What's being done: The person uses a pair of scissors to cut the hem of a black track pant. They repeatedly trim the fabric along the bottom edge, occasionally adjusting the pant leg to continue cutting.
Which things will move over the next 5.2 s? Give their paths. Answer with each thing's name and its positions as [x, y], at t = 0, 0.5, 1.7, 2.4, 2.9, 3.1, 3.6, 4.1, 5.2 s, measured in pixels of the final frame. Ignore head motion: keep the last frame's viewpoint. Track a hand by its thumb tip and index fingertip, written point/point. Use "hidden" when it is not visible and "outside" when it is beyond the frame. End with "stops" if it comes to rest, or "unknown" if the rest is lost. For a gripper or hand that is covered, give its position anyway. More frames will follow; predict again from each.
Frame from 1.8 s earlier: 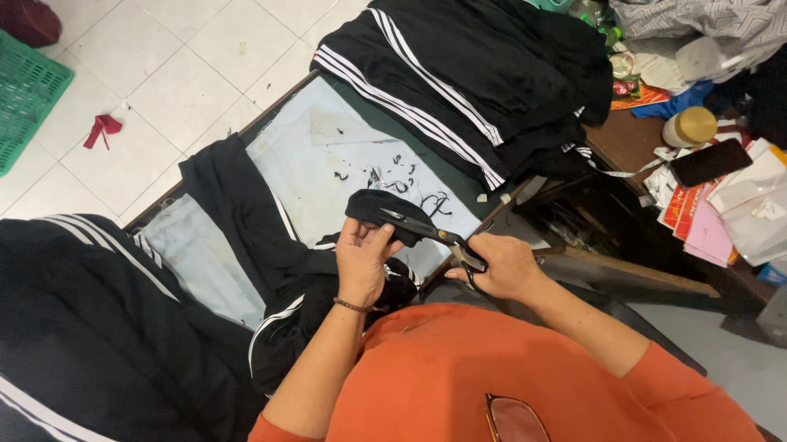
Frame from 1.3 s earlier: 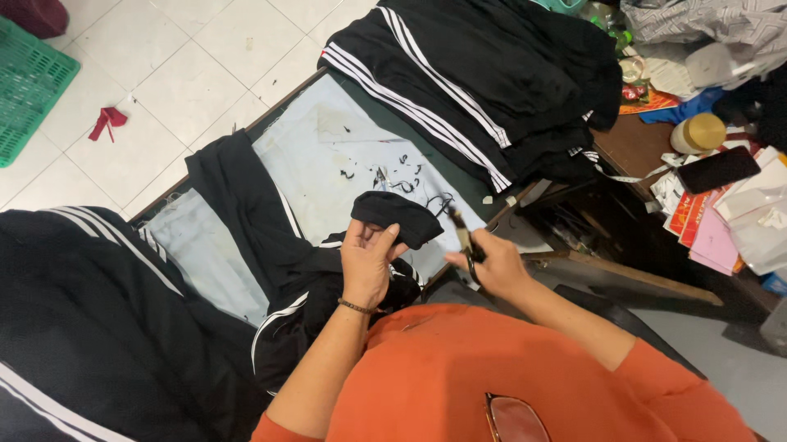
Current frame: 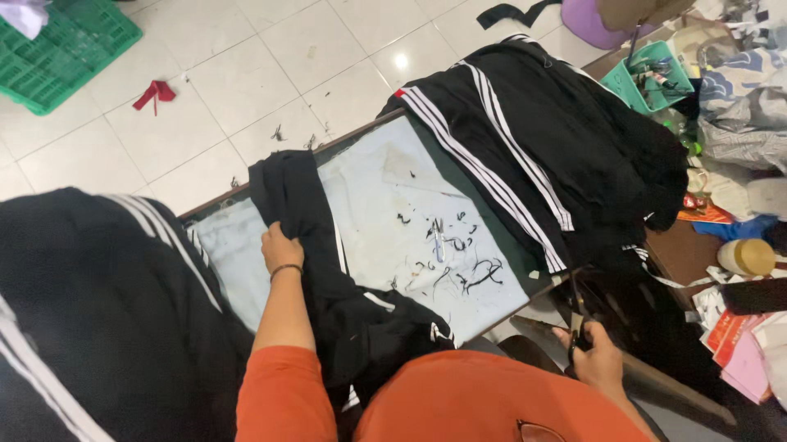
large black tailor's scissors: [577, 313] [545, 289] [440, 226] [430, 242] [406, 212] [383, 235] [409, 211] [431, 266] [459, 316]
black track pants with white stripes: [338, 301] [352, 313] [379, 303] [368, 337] [365, 326] [362, 318] [377, 329] [382, 340] [341, 346]
left hand: [291, 239]/[278, 224] [356, 351]/[340, 355] [365, 296]/[369, 284] [347, 342]/[318, 333] [337, 336]/[351, 332] [368, 339]/[375, 330] [364, 340]/[383, 332] [363, 319]/[349, 293] [404, 316]/[398, 309]
right hand: [558, 333]/[578, 339] [533, 309]/[550, 309] [412, 264]/[444, 260] [399, 287]/[422, 272] [398, 255]/[405, 244] [395, 284]/[402, 268] [404, 253]/[413, 240] [425, 312]/[439, 296] [479, 362]/[494, 343]

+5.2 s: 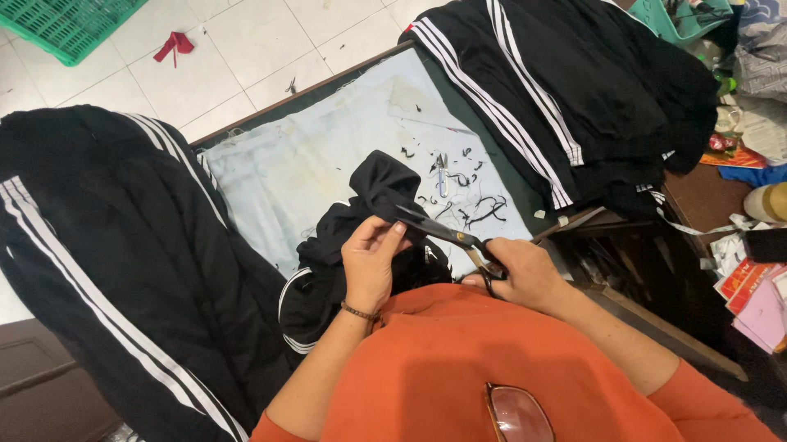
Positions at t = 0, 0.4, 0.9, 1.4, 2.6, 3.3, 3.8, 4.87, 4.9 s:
large black tailor's scissors: [459, 237] [460, 243] [458, 244] [456, 242] [385, 141] [476, 232] [470, 228] [459, 226] [458, 225]
black track pants with white stripes: [338, 252] [336, 247] [342, 245] [343, 246] [366, 237] [399, 247] [403, 247] [346, 241] [346, 241]
left hand: [401, 227]/[395, 220] [404, 226]/[397, 218] [416, 234]/[401, 209] [417, 236]/[400, 210] [417, 261]/[415, 252] [389, 196]/[383, 186] [398, 203]/[386, 186] [414, 217]/[403, 199] [415, 217]/[403, 199]
right hand: [476, 282]/[492, 263] [473, 291]/[490, 275] [470, 294]/[489, 274] [462, 284]/[486, 278] [410, 189]/[410, 171] [480, 280]/[513, 265] [474, 272]/[508, 260] [462, 270]/[494, 260] [460, 271]/[493, 260]

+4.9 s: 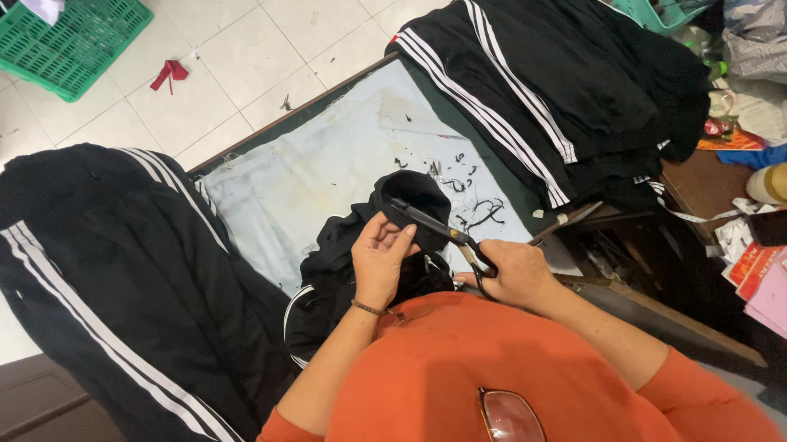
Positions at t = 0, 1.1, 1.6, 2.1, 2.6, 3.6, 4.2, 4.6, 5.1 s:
large black tailor's scissors: [454, 233] [434, 125] [489, 173] [499, 236] [497, 235] [486, 237] [508, 204] [494, 166] [490, 159]
black track pants with white stripes: [344, 258] [367, 243] [350, 247] [367, 243] [369, 244] [372, 245] [373, 244] [382, 238] [398, 257]
left hand: [410, 229]/[398, 212] [411, 268]/[410, 243] [413, 203]/[412, 204] [442, 204]/[433, 194] [444, 208]/[436, 196] [454, 228]/[439, 205] [454, 234]/[443, 209] [391, 252]/[385, 266] [411, 238]/[414, 222]
right hand: [459, 279]/[492, 266] [426, 198]/[432, 182] [466, 217]/[501, 194] [506, 278]/[526, 268] [497, 278]/[527, 271] [481, 281]/[512, 271] [486, 236]/[511, 238] [458, 204]/[470, 194] [452, 202]/[457, 188]

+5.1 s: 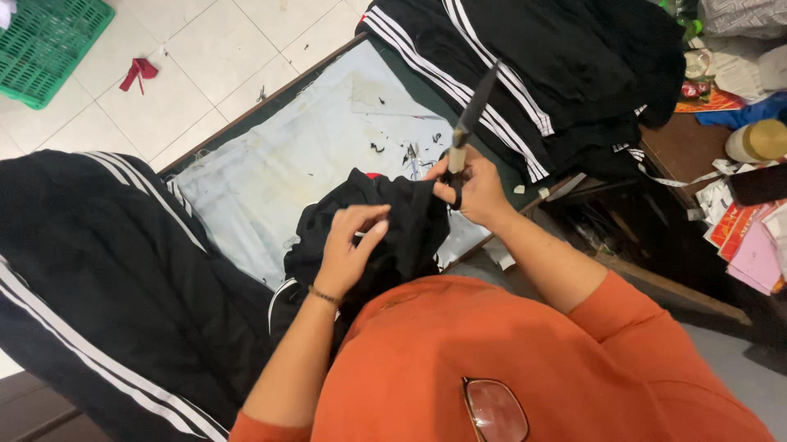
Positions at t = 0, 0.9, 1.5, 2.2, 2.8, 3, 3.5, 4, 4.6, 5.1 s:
large black tailor's scissors: [461, 139] [452, 206] [446, 210] [439, 200] [411, 148] [402, 160] [412, 156] [419, 151] [454, 146] [439, 153]
black track pants with white stripes: [375, 246] [380, 232] [385, 237] [386, 238] [374, 248] [367, 247] [355, 245] [362, 250] [370, 247] [362, 246]
left hand: [386, 226]/[389, 209] [371, 181]/[370, 179] [369, 181]/[366, 179] [372, 185]/[372, 185] [367, 214]/[356, 192] [347, 217]/[337, 193] [312, 216]/[312, 216] [386, 225]/[378, 192] [372, 203]/[376, 198] [356, 215]/[363, 215]
right hand: [427, 185]/[431, 171] [451, 256]/[481, 234] [450, 256]/[480, 240] [459, 243]/[473, 230] [417, 199]/[419, 196] [395, 217]/[400, 198] [397, 219]/[408, 195] [400, 205]/[408, 188] [409, 198]/[426, 184] [415, 210]/[427, 191]

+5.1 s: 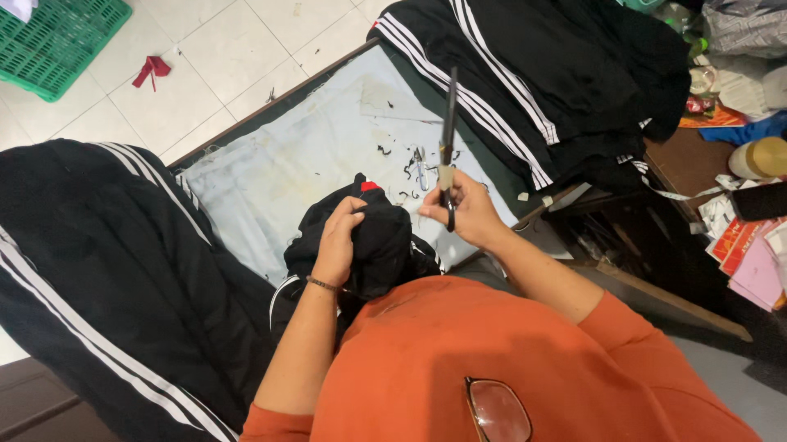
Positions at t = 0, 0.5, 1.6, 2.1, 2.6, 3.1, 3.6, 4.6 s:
large black tailor's scissors: [446, 157] [455, 172] [468, 240] [462, 236] [445, 197] [505, 196] [453, 213] [562, 241]
black track pants with white stripes: [366, 246] [374, 242] [373, 253] [376, 253] [349, 242] [354, 244] [361, 245] [378, 245]
left hand: [362, 215]/[368, 215] [371, 210]/[375, 213] [384, 219]/[371, 215] [392, 214]/[389, 197] [411, 226]/[407, 208] [406, 225]/[405, 212] [415, 239]/[421, 230] [440, 232]/[445, 227]
right hand: [420, 212]/[433, 194] [426, 229]/[440, 208] [477, 286]/[507, 267] [476, 278]/[502, 263] [420, 244]/[436, 224] [470, 234]/[491, 226] [436, 254]/[449, 240] [539, 249]/[536, 262]

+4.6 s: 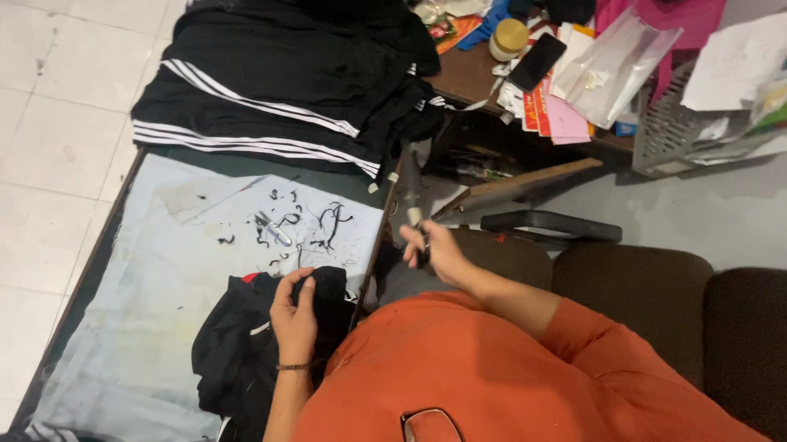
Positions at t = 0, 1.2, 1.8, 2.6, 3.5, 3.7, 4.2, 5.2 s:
large black tailor's scissors: [413, 206] [609, 156] [564, 173] [295, 334] [221, 214] [240, 226] [308, 199] [317, 201]
black track pants with white stripes: [261, 338] [263, 347] [243, 367] [234, 385] [233, 363] [260, 354] [245, 394] hidden
left hand: [309, 280]/[311, 272] [247, 403]/[260, 379] [240, 419]/[266, 416] [255, 405]/[258, 396] [292, 400]/[258, 376] [275, 399]/[241, 399] outside unknown
right hand: [401, 226]/[409, 236] [598, 136]/[598, 151] [546, 169]/[555, 177] [303, 366]/[304, 345] [219, 284]/[232, 258] [257, 249]/[278, 231] [332, 222]/[342, 207] [328, 212]/[341, 197]

